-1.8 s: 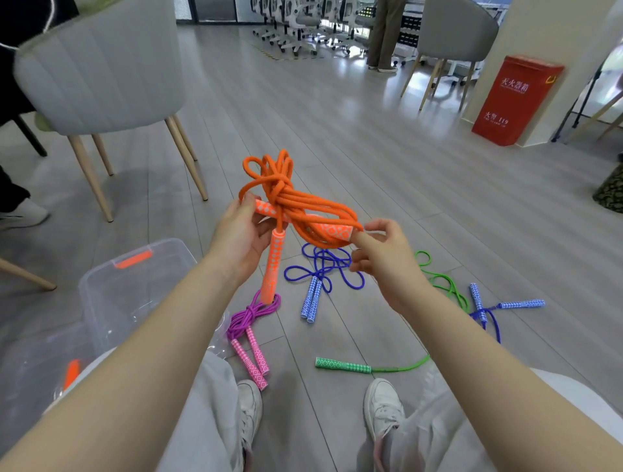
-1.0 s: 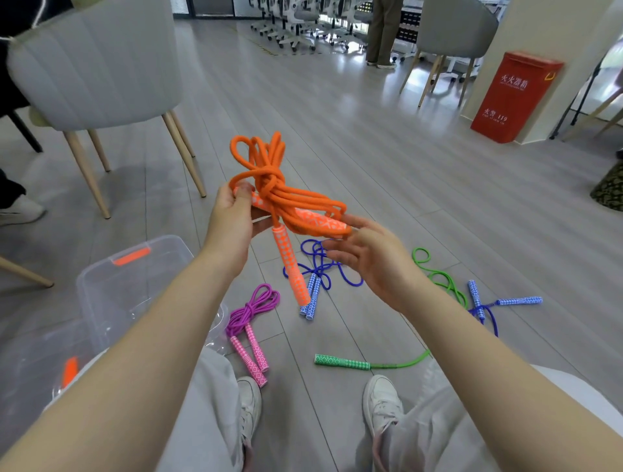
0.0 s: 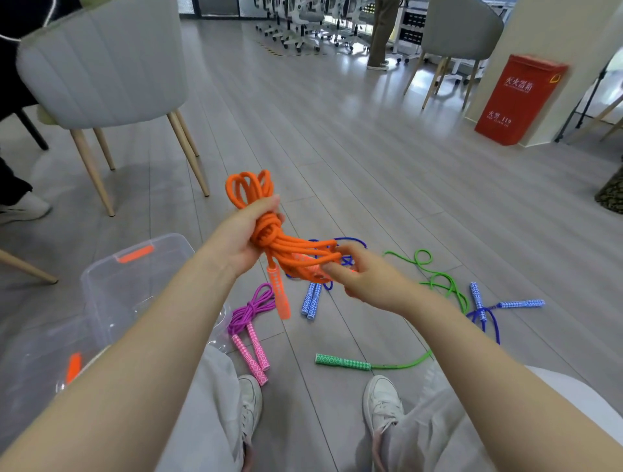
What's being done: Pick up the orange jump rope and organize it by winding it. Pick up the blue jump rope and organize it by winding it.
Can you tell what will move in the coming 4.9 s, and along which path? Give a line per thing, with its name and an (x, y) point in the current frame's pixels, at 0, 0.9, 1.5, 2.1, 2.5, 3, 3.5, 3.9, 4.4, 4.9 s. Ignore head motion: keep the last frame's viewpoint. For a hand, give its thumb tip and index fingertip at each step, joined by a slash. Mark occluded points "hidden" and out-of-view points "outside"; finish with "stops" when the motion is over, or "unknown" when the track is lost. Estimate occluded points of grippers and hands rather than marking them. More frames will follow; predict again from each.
orange jump rope: (275, 238) (234, 215) (266, 218) (279, 264) (267, 294) (253, 313) (257, 312) (259, 291) (264, 325) (264, 325)
blue jump rope: (316, 286) (316, 286) (316, 286) (316, 286) (316, 286) (306, 237) (309, 239) (311, 222) (325, 245) (342, 307)
left hand: (277, 199)/(277, 199) (195, 182)/(206, 198) (265, 173)/(266, 191) (287, 259)/(285, 258) (275, 290)/(273, 287) (260, 303)/(255, 282) (270, 298)/(273, 281) (271, 280)/(271, 273) (306, 214)/(310, 222) (301, 220)/(314, 225)
right hand: (323, 261)/(327, 260) (361, 270)/(388, 284) (308, 253)/(318, 232) (264, 275)/(269, 268) (267, 306)/(270, 309) (302, 300)/(316, 293) (310, 308)/(323, 310) (323, 285)/(322, 292) (342, 201)/(338, 218) (338, 289)/(340, 296)

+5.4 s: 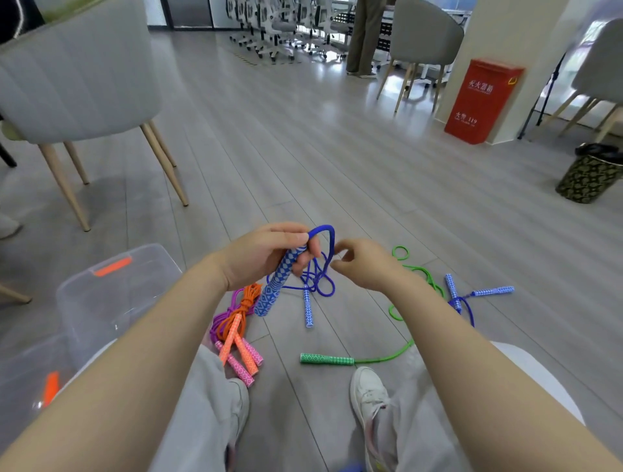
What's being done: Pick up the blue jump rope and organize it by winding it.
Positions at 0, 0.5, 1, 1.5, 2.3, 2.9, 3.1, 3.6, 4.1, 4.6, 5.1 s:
blue jump rope: (310, 263) (305, 260) (340, 252) (328, 258) (263, 229) (297, 249) (307, 256) (297, 252) (271, 237) (299, 241) (242, 217)
left hand: (312, 241)/(321, 255) (299, 237)/(307, 253) (297, 225)/(314, 225) (328, 239)/(348, 243) (201, 183)/(208, 183) (300, 223)/(315, 234) (308, 236)/(321, 251) (304, 228)/(309, 240) (267, 216)/(280, 218) (304, 219)/(314, 227) (226, 182)/(232, 188)
right hand: (333, 261)/(330, 248) (325, 259)/(323, 259) (380, 179)/(367, 188) (349, 199)/(332, 207) (344, 262)/(347, 270) (319, 228)/(318, 237) (321, 230)/(320, 236) (336, 216)/(359, 241) (359, 210)/(352, 213) (316, 239)/(321, 235) (327, 237)/(324, 247)

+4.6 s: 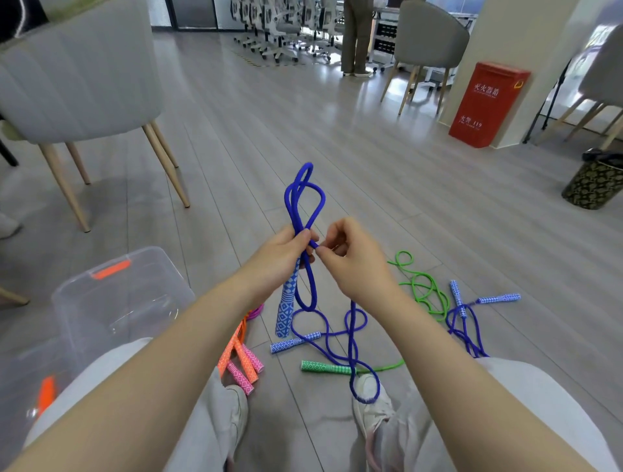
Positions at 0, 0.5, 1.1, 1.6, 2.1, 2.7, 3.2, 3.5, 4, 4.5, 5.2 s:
blue jump rope: (303, 249) (244, 223) (230, 220) (286, 253) (304, 272) (276, 241) (307, 252) (269, 234) (238, 228) (295, 264) (281, 259)
left hand: (308, 227)/(319, 235) (228, 187)/(234, 193) (217, 192)/(218, 194) (295, 230)/(306, 239) (325, 256)/(328, 267) (280, 227)/(288, 232) (320, 239)/(333, 242) (271, 205)/(279, 220) (238, 205)/(243, 209) (316, 242)/(324, 255) (284, 258)/(286, 261)
right hand: (321, 247)/(326, 244) (332, 246)/(329, 257) (339, 273)/(341, 283) (331, 232)/(327, 242) (326, 241)/(331, 249) (337, 230)/(332, 236) (309, 261)/(313, 255) (326, 250)/(331, 258) (392, 221)/(381, 232) (326, 250)/(332, 252) (352, 248)/(372, 260)

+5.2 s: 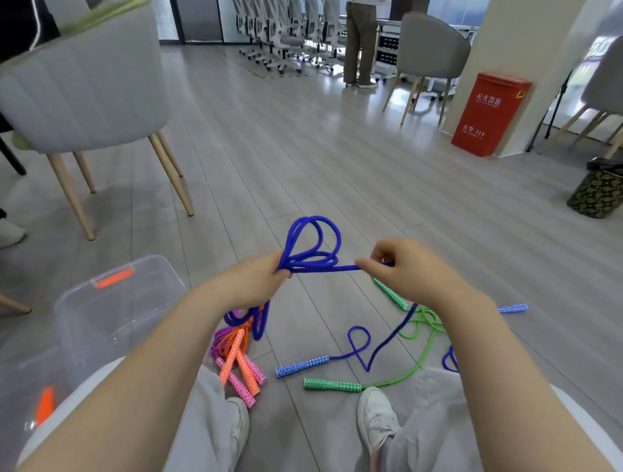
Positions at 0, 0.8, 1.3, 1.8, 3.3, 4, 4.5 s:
blue jump rope: (284, 270) (304, 252) (303, 248) (248, 233) (262, 238) (306, 281) (234, 225)
left hand: (287, 268)/(289, 272) (334, 265)/(327, 249) (315, 242)/(325, 246) (256, 207)/(258, 217) (273, 219)/(281, 222) (325, 262)/(333, 275) (240, 206)/(243, 214)
right hand: (356, 259)/(377, 271) (333, 233)/(333, 239) (333, 252)/(329, 237) (350, 327)/(354, 332) (343, 275)/(358, 277) (320, 275)/(327, 264) (371, 239)/(368, 243)

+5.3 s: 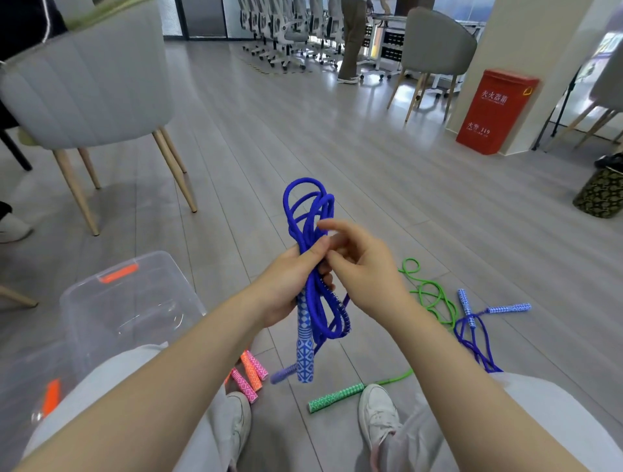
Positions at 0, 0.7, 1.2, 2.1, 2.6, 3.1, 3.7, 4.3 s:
blue jump rope: (313, 261) (307, 276) (317, 316) (302, 287) (307, 328) (305, 319) (280, 280) (299, 336)
left hand: (330, 236)/(340, 251) (337, 268)/(329, 288) (306, 313)/(308, 304) (300, 297)/(296, 288) (307, 341)/(310, 324) (293, 313)/(298, 298) (274, 287)/(267, 281) (301, 342)/(296, 340)
right hand: (333, 252)/(315, 231) (327, 318)/(334, 331) (325, 285)/(339, 301) (304, 321)/(302, 336) (328, 332)/(341, 333) (311, 285)/(315, 303) (283, 301)/(282, 318) (315, 352)/(311, 349)

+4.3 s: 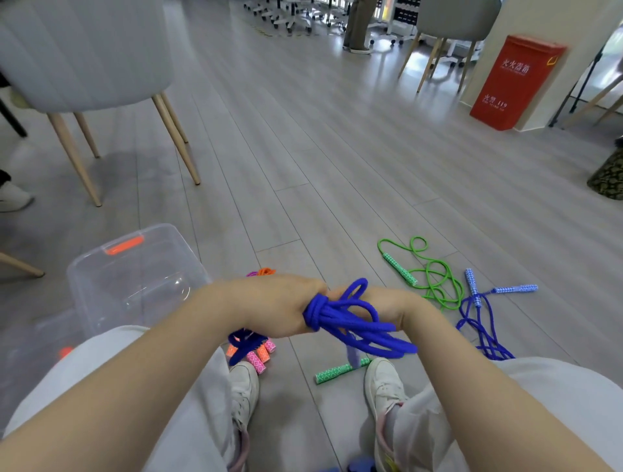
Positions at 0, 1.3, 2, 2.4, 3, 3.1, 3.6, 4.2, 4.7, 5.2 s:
blue jump rope: (317, 313) (299, 249) (316, 236) (310, 235) (314, 246) (314, 246) (319, 244) (318, 235) stops
left hand: (320, 320)/(316, 318) (309, 275)/(313, 267) (326, 237)/(331, 235) (321, 230)/(320, 231) (319, 242)/(330, 243) (320, 244)/(331, 244) (321, 232)/(333, 237) (328, 237)/(329, 228) (335, 243)/(326, 231) (326, 267)/(333, 228)
right hand: (333, 330)/(328, 327) (307, 273)/(309, 269) (329, 242)/(334, 245) (315, 276)/(318, 253) (343, 271)/(324, 256) (344, 274)/(325, 258) (339, 267)/(329, 255) (327, 262)/(336, 253) (322, 286)/(342, 261) (339, 276)/(337, 241)

